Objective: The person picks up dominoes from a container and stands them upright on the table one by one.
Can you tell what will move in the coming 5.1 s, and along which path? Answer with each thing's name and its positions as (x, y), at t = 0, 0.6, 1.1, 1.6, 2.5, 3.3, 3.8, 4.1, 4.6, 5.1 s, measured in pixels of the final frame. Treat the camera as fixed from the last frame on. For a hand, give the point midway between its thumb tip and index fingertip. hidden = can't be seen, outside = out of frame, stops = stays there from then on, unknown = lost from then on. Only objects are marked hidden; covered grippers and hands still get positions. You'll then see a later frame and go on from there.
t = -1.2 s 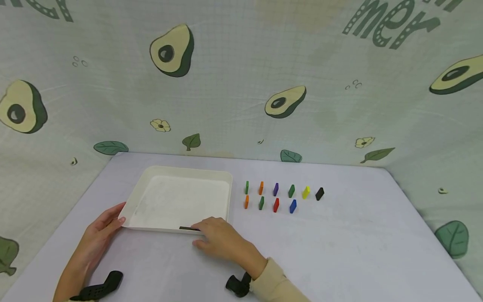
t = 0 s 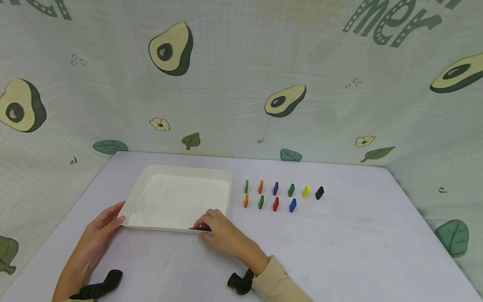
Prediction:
brown domino: (198, 228) (199, 228) (199, 227) (199, 226) (219, 209) (262, 193) (279, 189) (286, 188) (300, 189) (308, 191)
right hand: (197, 235) (196, 234) (196, 231) (199, 228) (223, 211) (266, 192) (286, 189) (293, 189) (307, 190) (316, 191)

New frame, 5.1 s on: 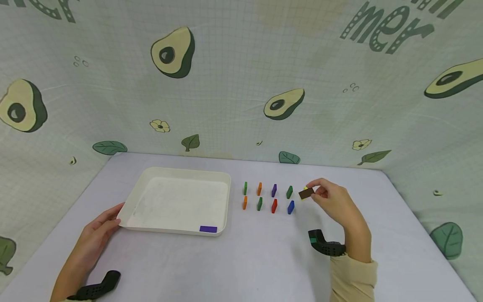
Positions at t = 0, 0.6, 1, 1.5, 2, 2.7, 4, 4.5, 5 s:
brown domino: (306, 193) (309, 200) (308, 205) (307, 208) (306, 209) (306, 208) hidden (306, 208) (306, 208)
right hand: (314, 193) (315, 200) (313, 204) (312, 208) (311, 208) (310, 208) (288, 201) (265, 205) (243, 216)

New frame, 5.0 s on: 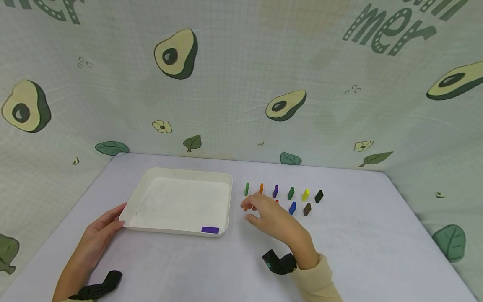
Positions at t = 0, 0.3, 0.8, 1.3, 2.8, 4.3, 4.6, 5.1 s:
right hand: (245, 217) (235, 219) (220, 225) (213, 230) (207, 231) (204, 234) stops

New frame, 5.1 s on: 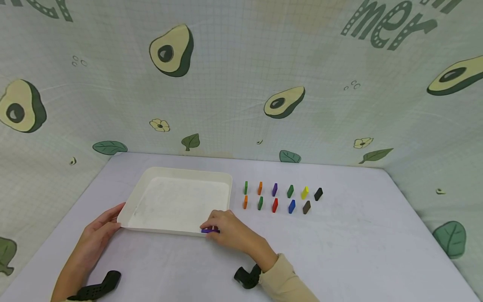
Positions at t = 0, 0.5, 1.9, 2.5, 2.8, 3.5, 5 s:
purple domino: (210, 231) (211, 229) (258, 192) (286, 184) (298, 183) (316, 189) (323, 207)
right hand: (203, 237) (205, 236) (264, 197) (296, 188) (307, 187) (325, 194) (333, 211)

